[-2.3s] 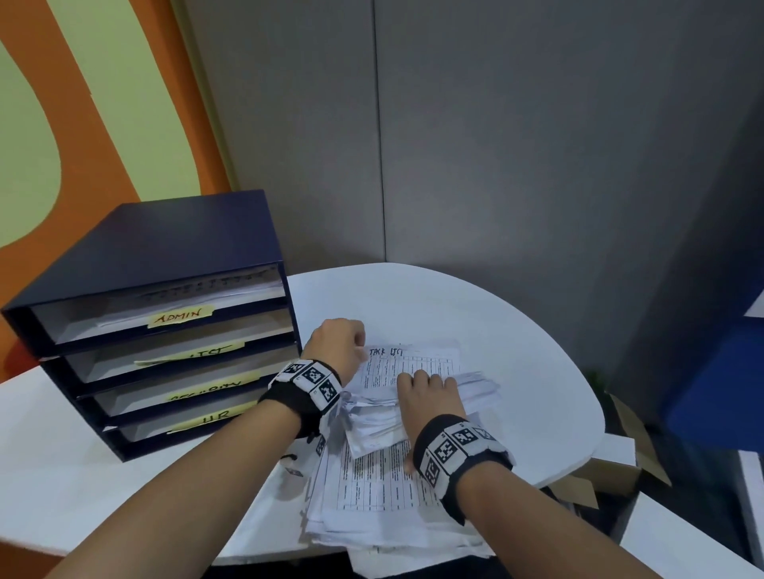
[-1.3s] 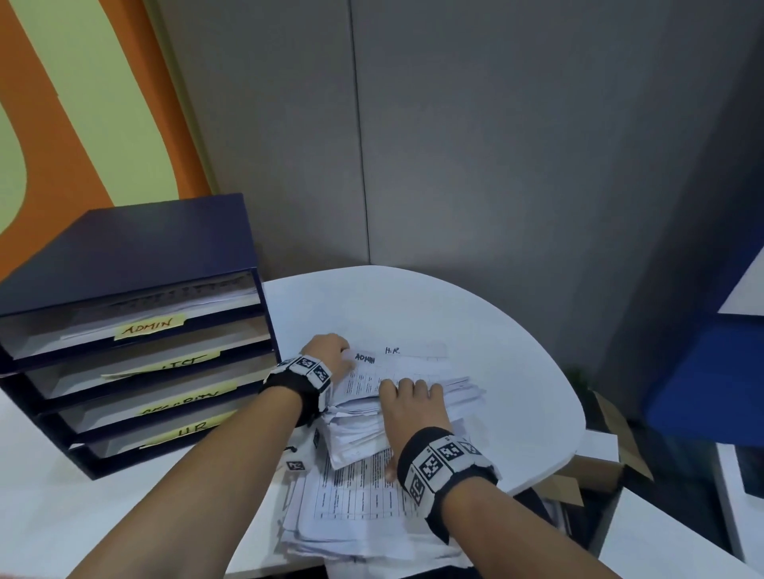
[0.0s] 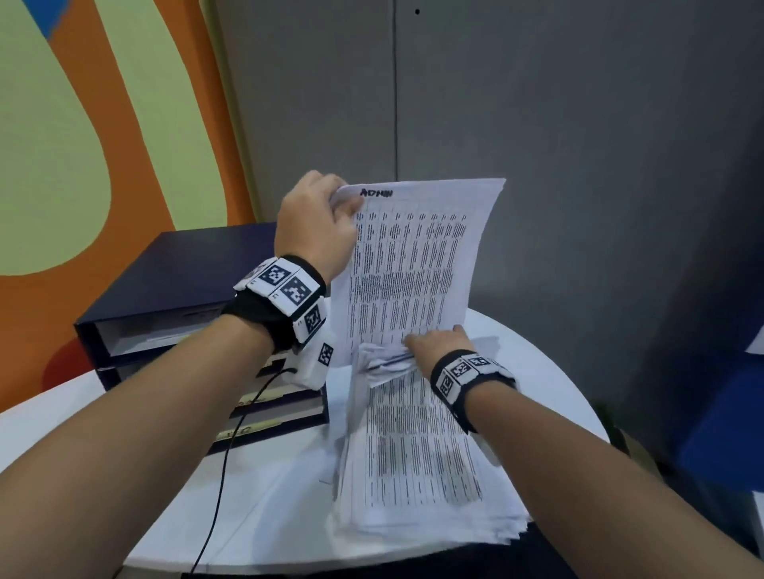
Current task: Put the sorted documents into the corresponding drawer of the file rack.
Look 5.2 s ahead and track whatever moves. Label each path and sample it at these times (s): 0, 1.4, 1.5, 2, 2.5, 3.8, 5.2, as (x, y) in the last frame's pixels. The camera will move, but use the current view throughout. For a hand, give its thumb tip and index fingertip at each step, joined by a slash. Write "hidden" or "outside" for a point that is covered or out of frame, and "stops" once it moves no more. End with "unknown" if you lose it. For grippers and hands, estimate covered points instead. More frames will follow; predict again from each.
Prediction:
printed sheets headed ADMIN: (408, 272) (229, 440) (212, 447) (217, 389) (209, 327) (187, 323) (203, 326)
paper bundle with blue TASK LIST heading: (420, 436) (349, 474) (349, 474) (349, 474) (349, 474) (349, 474) (408, 437)
stack of unsorted printed documents: (424, 460) (372, 486) stops
left hand: (350, 194)/(347, 205) (147, 335)/(151, 346) (135, 339)/(140, 358) (150, 349)/(114, 399) (141, 346)/(130, 353) (143, 323)/(148, 327) (371, 462)/(347, 446)
right hand: (413, 358)/(414, 351) (286, 338)/(278, 359) (277, 340)/(276, 370) (288, 305)/(294, 333) (290, 297)/(294, 306) (205, 323)/(205, 320) (455, 458)/(464, 458)

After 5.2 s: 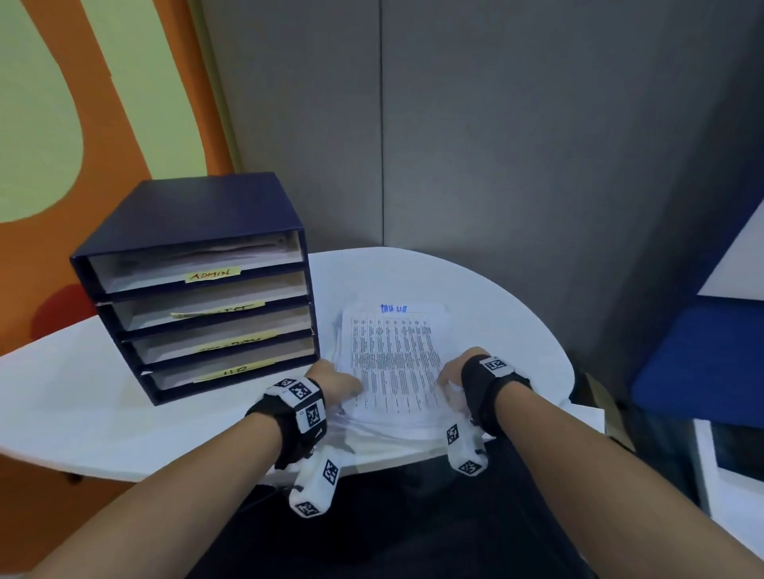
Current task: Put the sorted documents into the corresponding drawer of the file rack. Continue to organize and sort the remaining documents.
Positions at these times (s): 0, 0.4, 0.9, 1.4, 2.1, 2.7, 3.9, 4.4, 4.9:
paper bundle with blue TASK LIST heading: (395, 362) (391, 378) (367, 370) (363, 358) (278, 387) (177, 374) hidden hidden hidden
left hand: (362, 390)/(339, 380) (365, 383)/(329, 386) (323, 358)/(314, 376) (304, 356)/(306, 359) (235, 344)/(241, 354) (138, 311)/(157, 327) (158, 306)/(178, 315) (326, 358)/(323, 353) (346, 409)/(339, 404)
right hand: (437, 385)/(445, 386) (437, 386)/(456, 381) (424, 384)/(451, 382) (413, 345)/(425, 345) (359, 348)/(355, 353) (313, 352)/(301, 343) (280, 304)/(289, 295) (438, 309)/(437, 300) (442, 403)/(449, 366)

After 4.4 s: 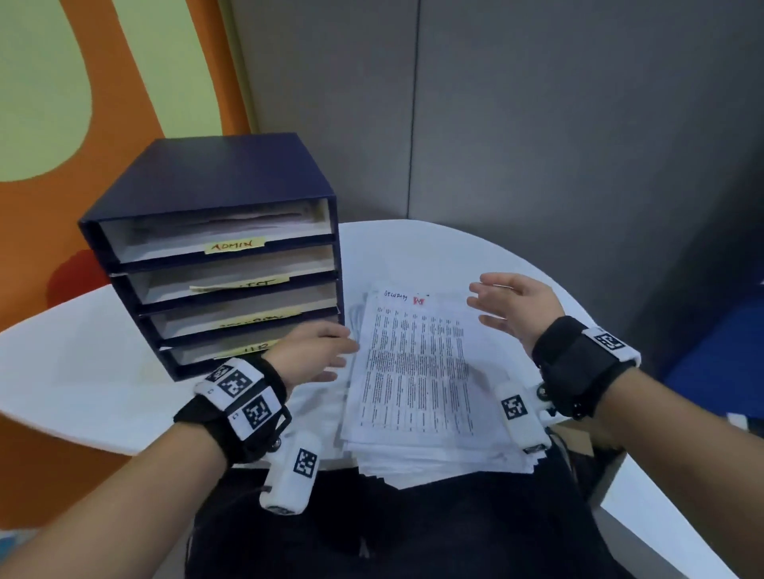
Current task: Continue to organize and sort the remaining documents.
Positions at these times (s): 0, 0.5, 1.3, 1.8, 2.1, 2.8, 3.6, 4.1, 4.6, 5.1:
stack of unsorted printed documents: (420, 380) (427, 382) (422, 387) (424, 386) (422, 400) (423, 396) stops
left hand: (359, 342)/(353, 334) (378, 396)/(369, 389) (384, 337)/(387, 326) (374, 307)/(376, 303) (389, 390)/(381, 381) (385, 309)/(386, 310) (394, 328)/(385, 295) (395, 365)/(394, 362) (406, 319)/(394, 311) (400, 328)/(392, 330)
right hand: (483, 292)/(481, 282) (478, 393)/(484, 353) (440, 403)/(438, 346) (447, 382)/(450, 300) (443, 377)/(422, 316) (448, 396)/(434, 327) (452, 367)/(448, 355) (451, 354)/(441, 331) (450, 387)/(439, 357) (442, 386)/(424, 347)

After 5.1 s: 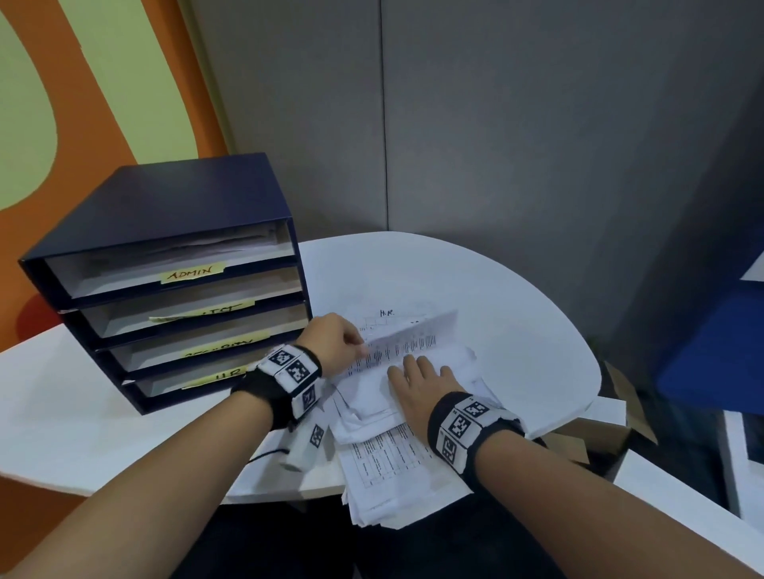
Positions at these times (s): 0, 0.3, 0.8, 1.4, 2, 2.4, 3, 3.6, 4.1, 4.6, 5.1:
left hand: (371, 347)/(364, 349) (366, 398)/(367, 403) (394, 390)/(381, 390) (351, 343)/(353, 315) (336, 333)/(347, 329) (345, 346)/(352, 346) (349, 333)/(343, 334) (346, 335)/(343, 339) (369, 371)/(367, 379) (369, 339)/(366, 326) (349, 341)/(351, 346)
right hand: (416, 405)/(397, 365) (415, 403)/(393, 364) (411, 402)/(391, 366) (414, 416)/(387, 360) (416, 415)/(388, 359) (415, 417)/(381, 346) (423, 420)/(392, 365) (420, 420)/(393, 371) (424, 410)/(403, 371) (413, 417)/(384, 365) (411, 416)/(386, 347)

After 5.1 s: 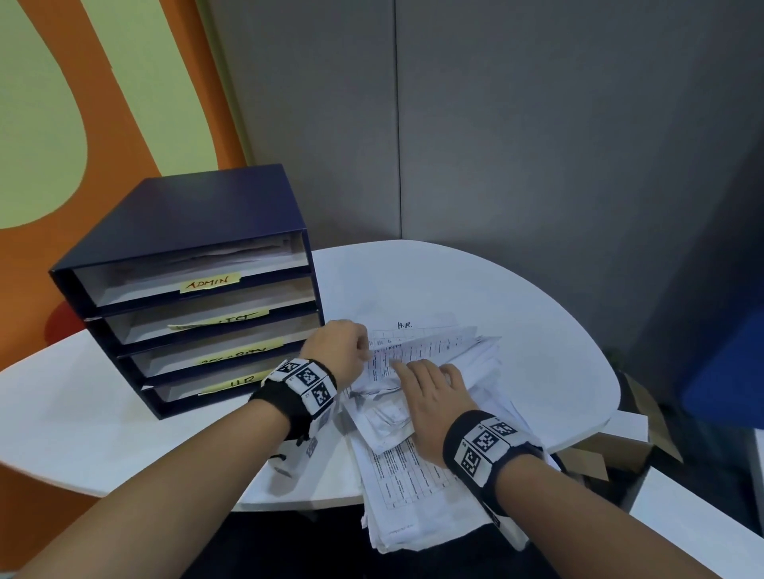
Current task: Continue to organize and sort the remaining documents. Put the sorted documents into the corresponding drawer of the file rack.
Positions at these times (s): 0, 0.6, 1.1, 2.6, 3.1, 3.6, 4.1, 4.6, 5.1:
printed sheets with black TASK LIST heading: hidden (415, 352) (421, 344) (357, 229) (358, 324) (331, 419) (285, 417) (234, 406) (201, 351)
left hand: (361, 350)/(363, 355) (368, 360)/(361, 334) (369, 334)/(370, 336) (246, 143)/(239, 149) (264, 241)/(261, 258) (246, 360)/(257, 383) (197, 346)/(214, 362) (140, 338)/(166, 351) (145, 334)/(168, 348)
right hand: (422, 428)/(398, 358) (438, 443)/(420, 382) (432, 415)/(411, 359) (431, 347)/(442, 331) (425, 276)/(383, 288) (364, 349)/(357, 346) (334, 351)/(334, 352) (292, 349)/(299, 349) (283, 362)/(289, 367)

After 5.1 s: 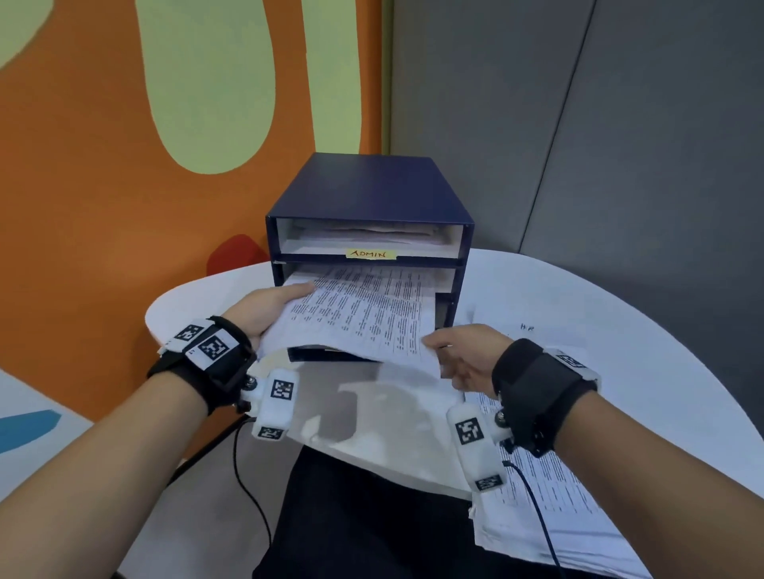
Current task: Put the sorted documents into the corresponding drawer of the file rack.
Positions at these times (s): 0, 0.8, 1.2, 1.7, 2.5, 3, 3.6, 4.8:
printed sheets with black TASK LIST heading: (361, 313) (370, 288) (365, 284) (364, 287) (363, 274) (347, 272) (367, 276) (367, 276)
left hand: (317, 286)/(324, 303) (326, 296)/(326, 305) (313, 297)/(318, 309) (313, 294)/(314, 295) (310, 267)/(311, 270) (308, 274)/(317, 281) (308, 280)/(322, 288) (329, 307)/(331, 293)
right hand: (427, 342)/(431, 349) (440, 301)/(438, 292) (446, 309)/(438, 301) (429, 307)/(420, 294) (429, 277)/(421, 267) (409, 247)/(402, 286) (408, 285)/(403, 282) (370, 321)/(377, 284)

